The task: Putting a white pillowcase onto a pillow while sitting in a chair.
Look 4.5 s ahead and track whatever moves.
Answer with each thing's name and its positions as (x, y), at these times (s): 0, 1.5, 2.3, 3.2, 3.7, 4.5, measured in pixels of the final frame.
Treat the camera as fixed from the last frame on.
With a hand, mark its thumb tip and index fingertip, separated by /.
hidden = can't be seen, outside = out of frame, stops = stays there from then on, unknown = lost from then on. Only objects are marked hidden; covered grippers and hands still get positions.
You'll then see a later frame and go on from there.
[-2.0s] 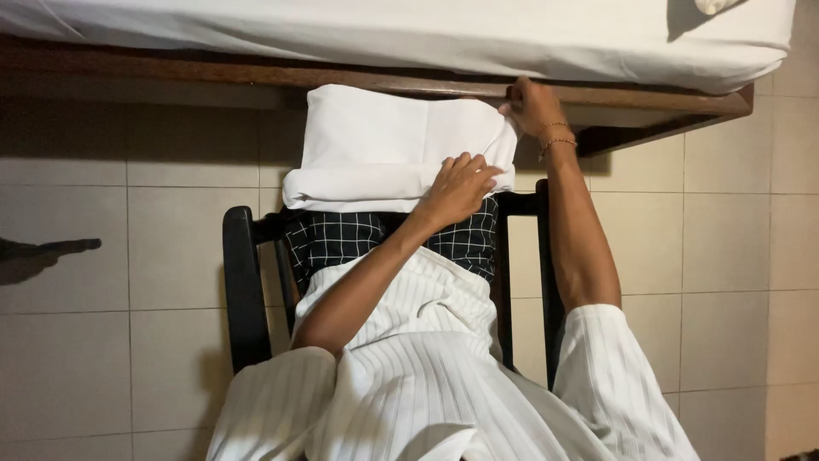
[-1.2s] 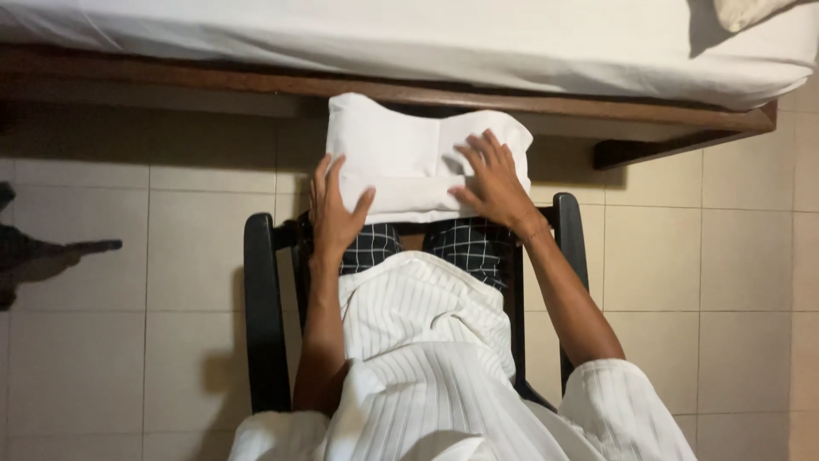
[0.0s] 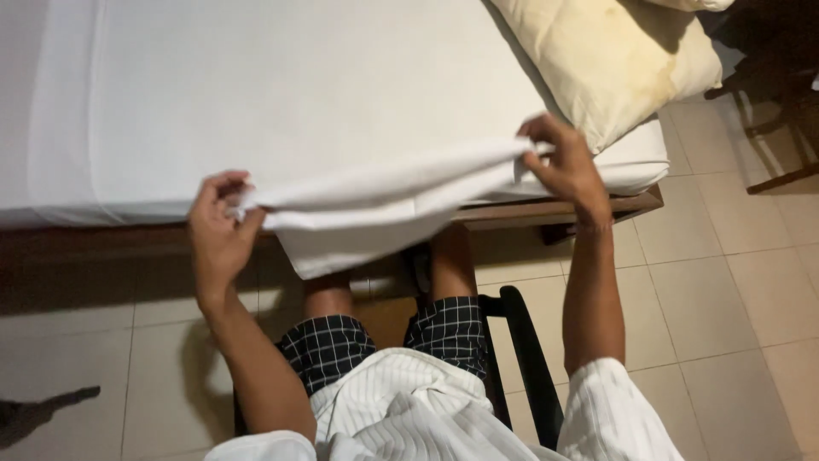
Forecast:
white pillowcase: (390, 205) (394, 98) (394, 98) (344, 128) (391, 114) (359, 120)
stained cream pillow: (691, 5) (658, 11) (589, 104) (609, 161) (489, 285) (477, 236)
left hand: (263, 213)/(245, 177) (392, 192)/(384, 175) (504, 200)/(495, 152) (367, 147)/(360, 138) (381, 111)/(373, 112) (298, 172)/(295, 193)
right hand: (525, 155)/(519, 136) (656, 93)/(639, 118) (506, 123)/(581, 32) (629, 153)/(624, 103) (501, 280)/(470, 232) (492, 192)/(486, 171)

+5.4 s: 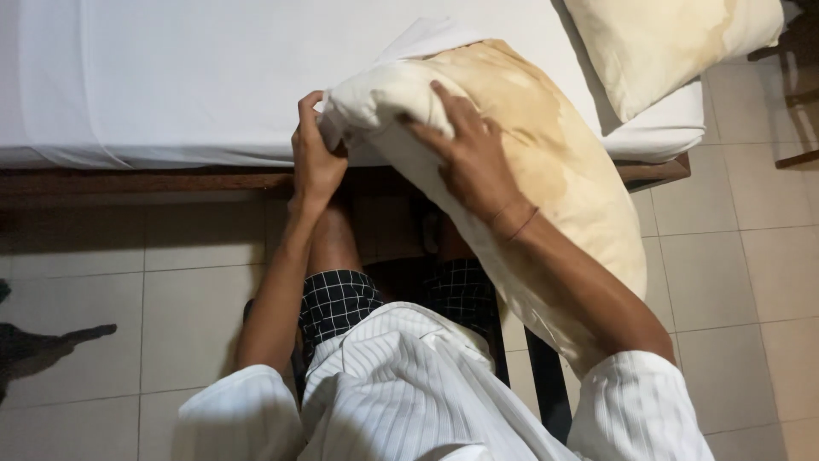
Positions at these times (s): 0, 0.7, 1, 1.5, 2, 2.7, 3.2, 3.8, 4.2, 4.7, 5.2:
white pillowcase: (409, 45) (352, 81) (359, 50) (342, 84) (335, 102) (325, 96) (319, 107) (353, 91) (359, 115) (364, 117) (376, 135)
stained cream pillow: (518, 186) (514, 177) (509, 188) (501, 196) (485, 203) (475, 196) (452, 197) (456, 196) (451, 204) (450, 202) (450, 210)
left hand: (356, 133)/(323, 93) (367, 151)/(358, 134) (353, 138)/(353, 104) (351, 200)/(347, 152) (371, 199)/(361, 170) (380, 203)/(377, 202) (367, 197)/(358, 206) (430, 180)/(425, 177) (423, 173)/(405, 162) (445, 108)/(423, 90) (462, 164)/(444, 142)
right hand: (448, 159)/(408, 127) (453, 133)/(414, 92) (401, 159)/(366, 137) (364, 165)/(358, 145) (414, 219)/(386, 182) (375, 214)/(370, 193) (427, 157)/(416, 155) (409, 179)/(413, 144) (465, 136)/(456, 133) (440, 165)/(438, 114) (475, 148)/(475, 137)

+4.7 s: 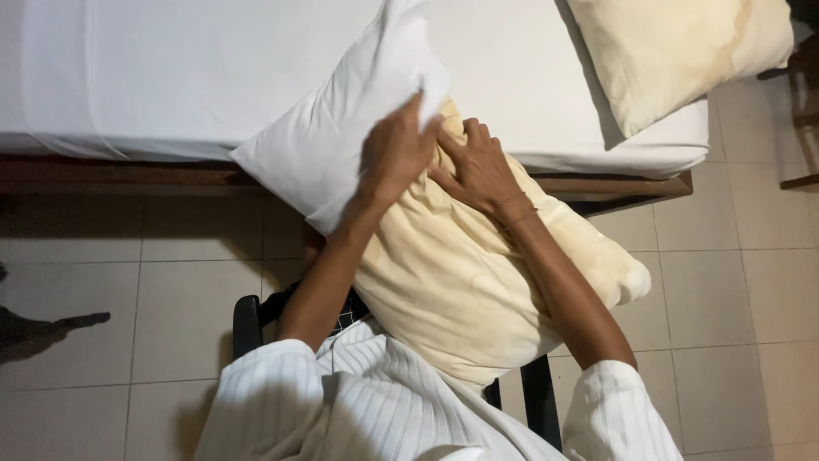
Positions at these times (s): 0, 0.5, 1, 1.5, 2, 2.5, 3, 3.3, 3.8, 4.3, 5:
white pillowcase: (348, 125) (359, 140) (349, 92) (341, 42) (303, 45) (286, 55) (293, 76) (289, 79) (304, 71) (315, 87) (323, 82)
stained cream pillow: (442, 211) (442, 219) (505, 187) (492, 114) (437, 151) (415, 154) (411, 148) (403, 156) (402, 149) (400, 162) (403, 158)
left hand: (441, 117)/(420, 98) (455, 174)/(439, 151) (466, 178)/(430, 139) (416, 126)/(390, 115) (308, 136)/(300, 115) (298, 131)/(300, 122) (325, 170)/(311, 175) (307, 158)/(284, 147) (350, 117)/(338, 100) (367, 177)/(343, 150) (419, 101)/(403, 58)
right hand: (434, 173)/(435, 123) (470, 159)/(471, 147) (483, 121)/(507, 107) (428, 131)/(433, 113) (339, 187)/(324, 125) (325, 184)/(298, 132) (315, 174)/(304, 143) (340, 200)/(317, 163) (351, 170)/(351, 125) (369, 173)/(363, 144) (408, 144)/(416, 89)

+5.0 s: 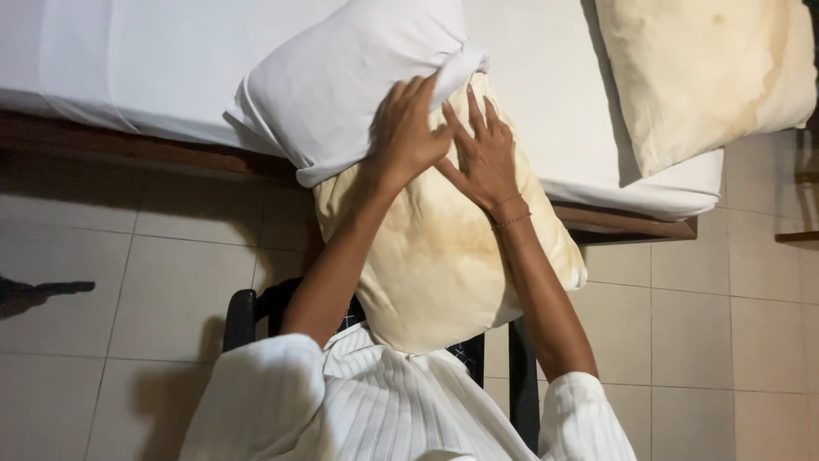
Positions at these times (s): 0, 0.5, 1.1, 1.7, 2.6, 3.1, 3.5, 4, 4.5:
white pillowcase: (352, 87) (361, 93) (353, 87) (372, 104) (362, 128) (364, 124) (394, 132) (569, 86) (484, 67)
stained cream pillow: (422, 173) (422, 176) (412, 167) (411, 180) (406, 190) (411, 195) (434, 207) (562, 224) (487, 194)
left hand: (447, 119)/(438, 73) (446, 179)/(448, 128) (316, 210)/(315, 182) (327, 209)/(325, 215) (365, 223)/(365, 225) (420, 235)/(382, 207) (457, 252)/(426, 213) (497, 196)/(488, 136) (434, 162)/(426, 140)
right hand: (430, 159)/(445, 105) (463, 139)/(462, 115) (472, 118)/(464, 69) (502, 122)/(504, 125) (499, 156)/(497, 145) (484, 178)/(489, 137) (476, 201)/(501, 183) (569, 144)/(561, 138) (443, 218)/(440, 183)

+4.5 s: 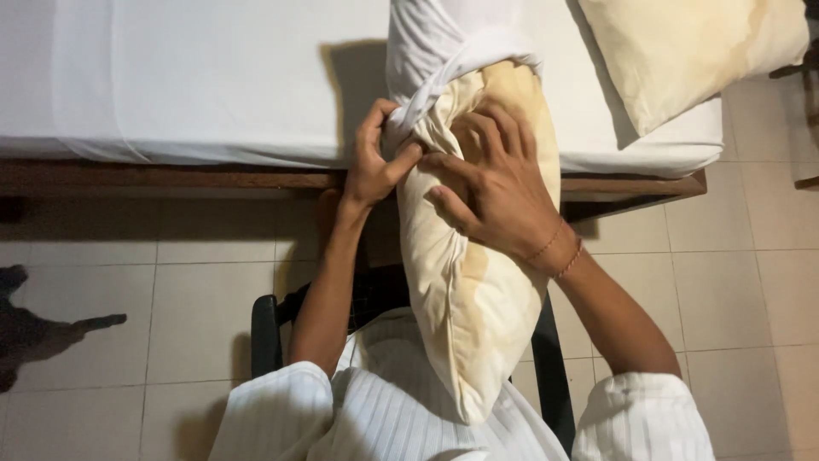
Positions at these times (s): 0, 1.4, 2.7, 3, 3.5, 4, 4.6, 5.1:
white pillowcase: (454, 45) (387, 79) (384, 90) (393, 104) (397, 119) (396, 120) (418, 147) (416, 148)
stained cream pillow: (473, 166) (402, 155) (399, 157) (403, 163) (406, 171) (402, 173) (420, 183) (416, 184)
left hand: (420, 145)/(409, 124) (339, 182)/(327, 181) (377, 202)/(341, 181) (372, 208)/(340, 198) (347, 211)/(333, 211) (352, 217)/(337, 200) (343, 232)/(335, 250) (385, 234)/(365, 243)
right hand: (433, 195)/(426, 161) (358, 221)/(342, 187) (491, 150)/(474, 95) (483, 155)/(489, 138) (488, 174)/(492, 156) (496, 173)/(495, 161) (513, 214)/(515, 203) (502, 209)/(509, 209)

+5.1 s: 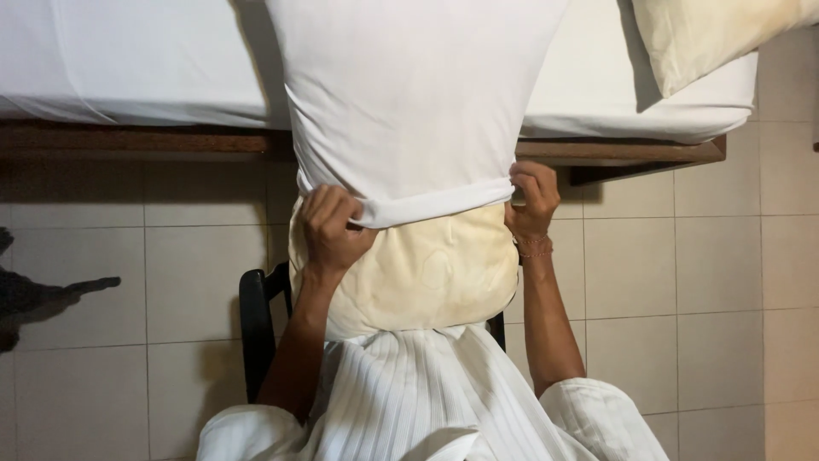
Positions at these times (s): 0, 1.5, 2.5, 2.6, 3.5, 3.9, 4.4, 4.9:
white pillowcase: (409, 109) (527, 67) (439, 78) (439, 84) (450, 92) (464, 17) (443, 30) (434, 48)
stained cream pillow: (409, 151) (526, 172) (446, 170) (447, 172) (456, 174) (439, 121) (435, 119) (431, 121)
left hand: (375, 208)/(352, 219) (442, 179)/(432, 160) (416, 201)/(391, 127) (415, 202)/(401, 145) (407, 196)/(363, 151) (371, 104)/(345, 67) (341, 123)/(342, 112) (348, 139)/(332, 139)
right hand: (504, 178)/(513, 179) (569, 118)/(617, 147) (492, 161)/(506, 113) (493, 172)/(508, 135) (577, 111)/(545, 137) (524, 17)/(509, 63) (335, 219)/(332, 185) (343, 201)/(342, 171)

